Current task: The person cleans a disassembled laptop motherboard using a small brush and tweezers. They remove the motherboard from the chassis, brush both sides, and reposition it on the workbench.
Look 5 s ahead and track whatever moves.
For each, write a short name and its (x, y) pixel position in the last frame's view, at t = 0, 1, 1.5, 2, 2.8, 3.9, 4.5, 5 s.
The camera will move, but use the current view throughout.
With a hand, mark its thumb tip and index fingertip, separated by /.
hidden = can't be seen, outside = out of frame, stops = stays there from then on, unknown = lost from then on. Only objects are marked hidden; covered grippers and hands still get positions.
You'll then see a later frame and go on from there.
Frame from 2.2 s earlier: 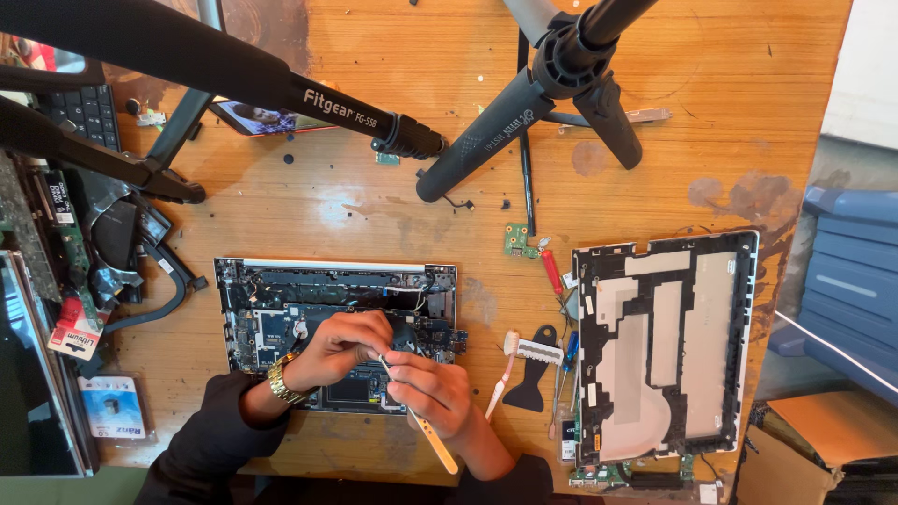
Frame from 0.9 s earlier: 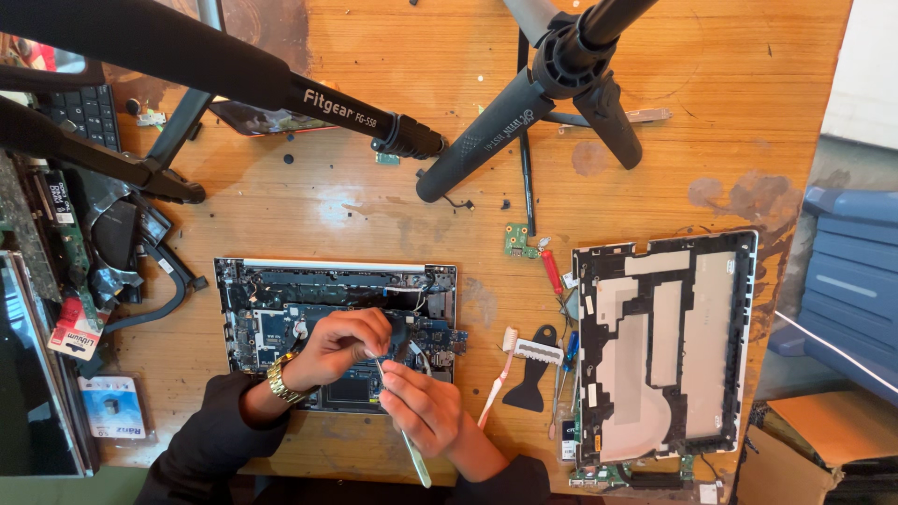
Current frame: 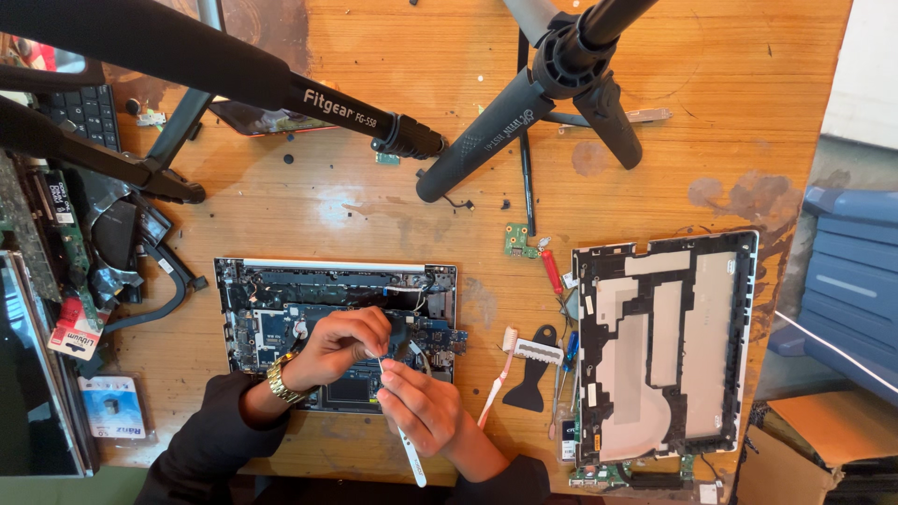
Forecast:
metal tweezers: (401, 425) (403, 427) (406, 418) (431, 389) (428, 395) (425, 398) stops
left hand: (378, 352)/(377, 356) (378, 356)/(377, 359) (380, 345)/(392, 335) (381, 349)/(382, 353) (380, 362)/(382, 363) stops
right hand: (380, 388)/(383, 389) (381, 395)/(384, 392) (384, 386)/(394, 386) (401, 377)/(408, 377) (399, 380)/(407, 384) stops

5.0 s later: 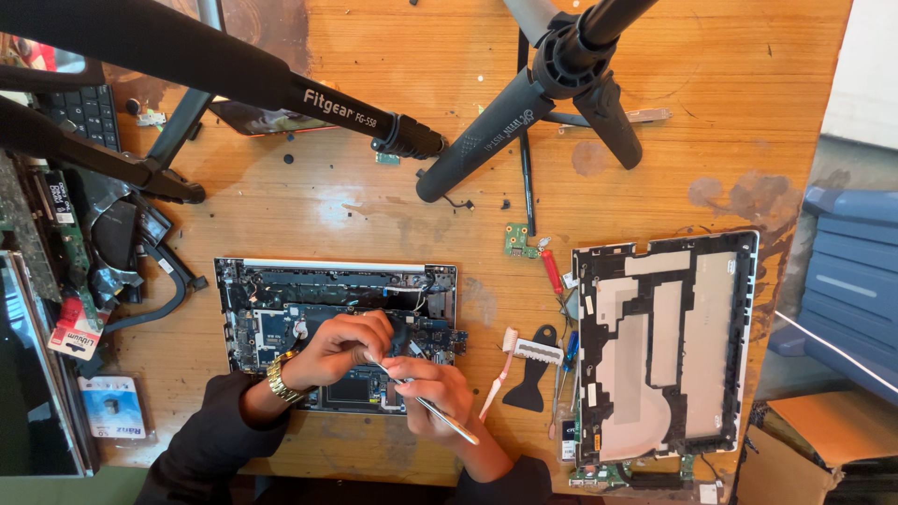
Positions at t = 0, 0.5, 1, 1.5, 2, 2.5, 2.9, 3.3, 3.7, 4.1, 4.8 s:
metal tweezers: (422, 401) (417, 408) (422, 407) (412, 417) (417, 411) (418, 410) (416, 410) (417, 415) (417, 414) (414, 404) (423, 392)
small cable with white connectors: (369, 355) (370, 357) (370, 358) (370, 357) (366, 361) (367, 359) (369, 358) (369, 359) (370, 358) (381, 347) (381, 328)
left hand: (379, 358)/(375, 362) (378, 358)/(376, 363) (376, 362)/(372, 363) (377, 359)/(375, 361) (376, 359)/(371, 364) (376, 360)/(372, 364) (375, 362)/(372, 364) (376, 365)/(372, 365) (378, 361)/(375, 364) (380, 339)/(384, 337) (376, 328)/(390, 316)

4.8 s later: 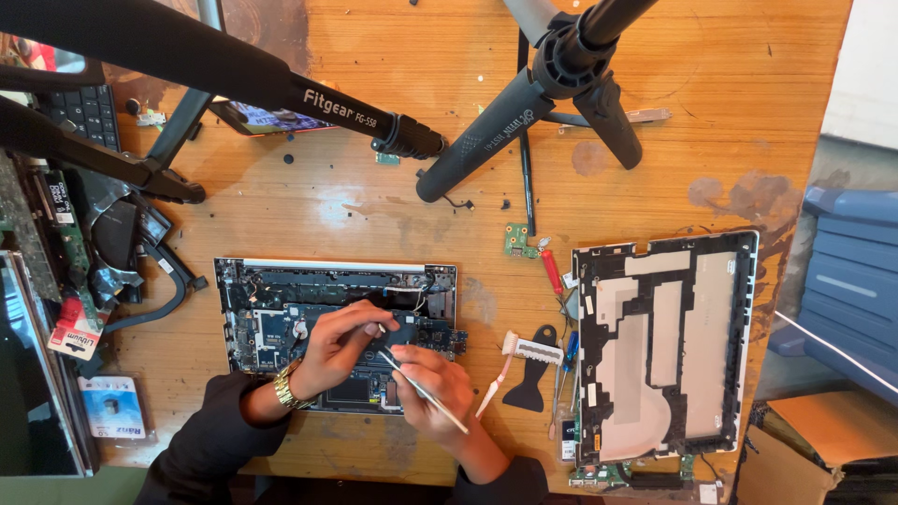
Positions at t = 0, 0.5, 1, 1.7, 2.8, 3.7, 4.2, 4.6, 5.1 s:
metal tweezers: (424, 391) (394, 384) (393, 383) (417, 396) (407, 425) stops
small cable with white connectors: (382, 328) (393, 345) (399, 353) (380, 362) (369, 374) stops
left hand: (376, 327)/(390, 316) (385, 344)/(393, 320) (389, 358)/(402, 349) (378, 346)/(388, 346) (367, 352)/(380, 358) (372, 356)/(384, 360) stops
right hand: (393, 371)/(406, 367) (398, 366)/(408, 361) (396, 361)/(403, 360) (409, 384)/(409, 361) (383, 391)/(390, 386) (382, 389)/(384, 387) (382, 389)/(381, 384) (380, 385)/(381, 381) (390, 385)/(390, 382)

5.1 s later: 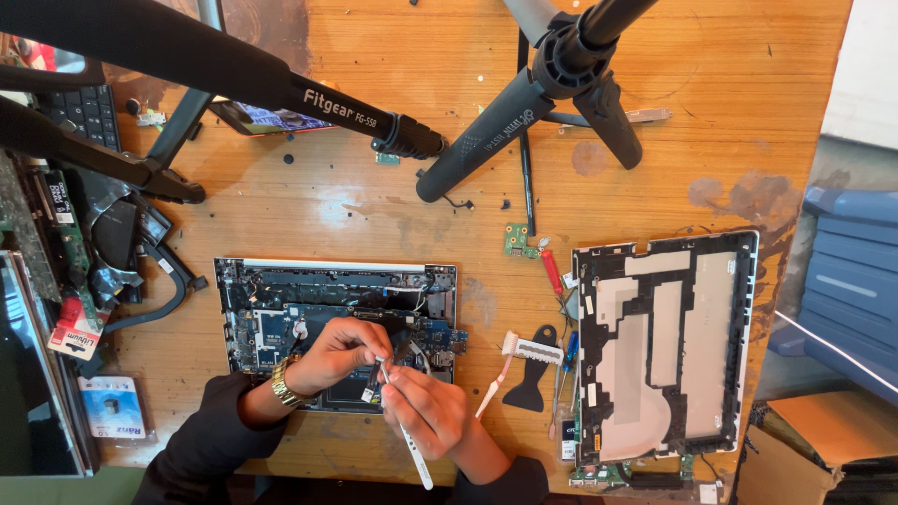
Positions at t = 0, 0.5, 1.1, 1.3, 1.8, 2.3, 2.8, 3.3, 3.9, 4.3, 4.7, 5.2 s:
metal tweezers: (404, 428) (401, 429) (406, 428) (405, 427) (403, 429) (403, 429) (400, 429) (404, 429) (403, 425) (407, 439) (411, 416) (426, 447)
right hand: (390, 386)/(389, 383) (386, 384)/(388, 380) (390, 385)/(391, 379) (390, 386)/(389, 379) (389, 387)/(388, 382) (389, 389)/(385, 382) (383, 387)/(382, 380) (388, 388)/(388, 383) (383, 385)/(385, 377) (375, 405)/(385, 392) (391, 395)/(389, 387) (385, 441)/(400, 407)

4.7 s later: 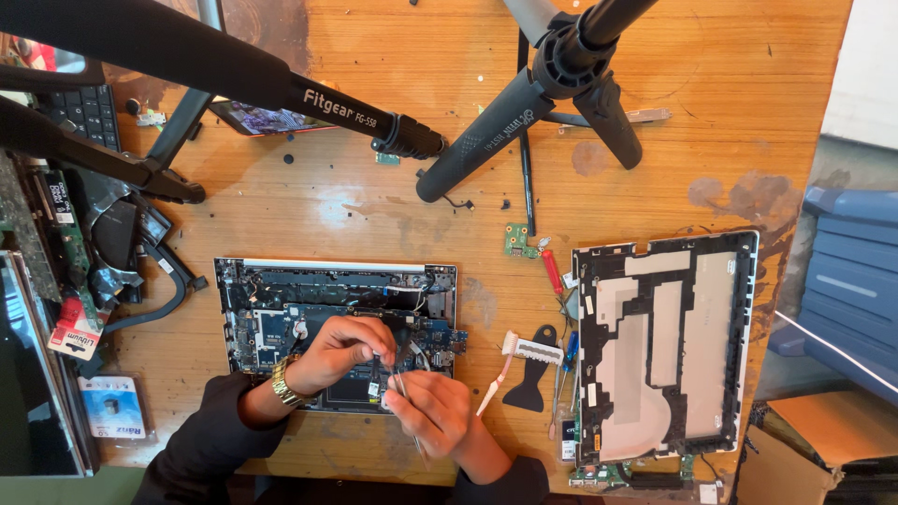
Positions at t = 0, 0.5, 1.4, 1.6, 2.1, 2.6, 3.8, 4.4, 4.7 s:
metal tweezers: (411, 417) (425, 448) (422, 425) (423, 446) (412, 418) (414, 418) (440, 400) (440, 401) (435, 409)
small cable with white connectors: (376, 370) (380, 365) (383, 363) (379, 365) (384, 369) (383, 363) (391, 359) (392, 363) (389, 369)
left hand: (371, 352)/(384, 356) (363, 352)/(373, 353) (376, 352)/(380, 361) (372, 349)/(377, 361) (380, 352)/(383, 360) (374, 349)/(380, 358) (386, 364)/(400, 356) (387, 376)/(400, 358) (387, 377)/(396, 364)
right hand: (391, 395)/(389, 387) (385, 441)/(400, 407) (379, 426)/(399, 387) (385, 443)/(405, 406) (392, 389)/(397, 380) (395, 392)/(392, 387) (413, 378)/(417, 368) (413, 380)/(409, 372) (408, 385)/(401, 379)

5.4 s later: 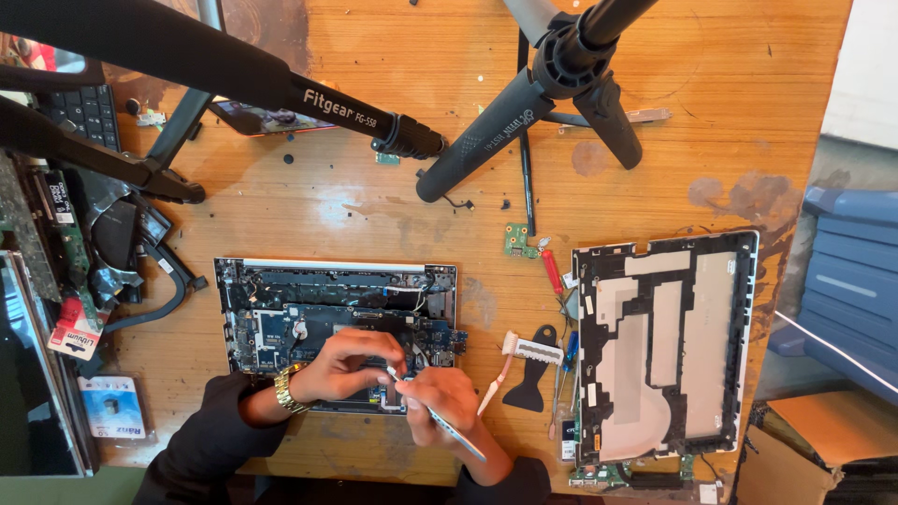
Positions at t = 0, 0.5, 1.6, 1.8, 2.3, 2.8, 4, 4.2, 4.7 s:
metal tweezers: (435, 415) (423, 428) (537, 383) (552, 344) (543, 337) stops
small cable with white connectors: (391, 372) (388, 379) (331, 351) (346, 332) (398, 368) (439, 337) (419, 323) stops
left hand: (388, 382)/(400, 361) (385, 383)/(390, 378) (327, 364)/(327, 357) (336, 364)/(339, 355) (389, 381)/(394, 366) (425, 376)/(427, 323) (398, 335)/(398, 318) (399, 336)/(400, 318) (416, 351)/(412, 315)
right hand: (414, 391)/(401, 384) (402, 400)/(387, 392) (534, 354)/(530, 340) (563, 353)/(553, 319) (436, 373)/(439, 343) (468, 350)/(463, 332) (444, 337)/(439, 325) (444, 337)/(436, 323) (439, 333)/(434, 317)

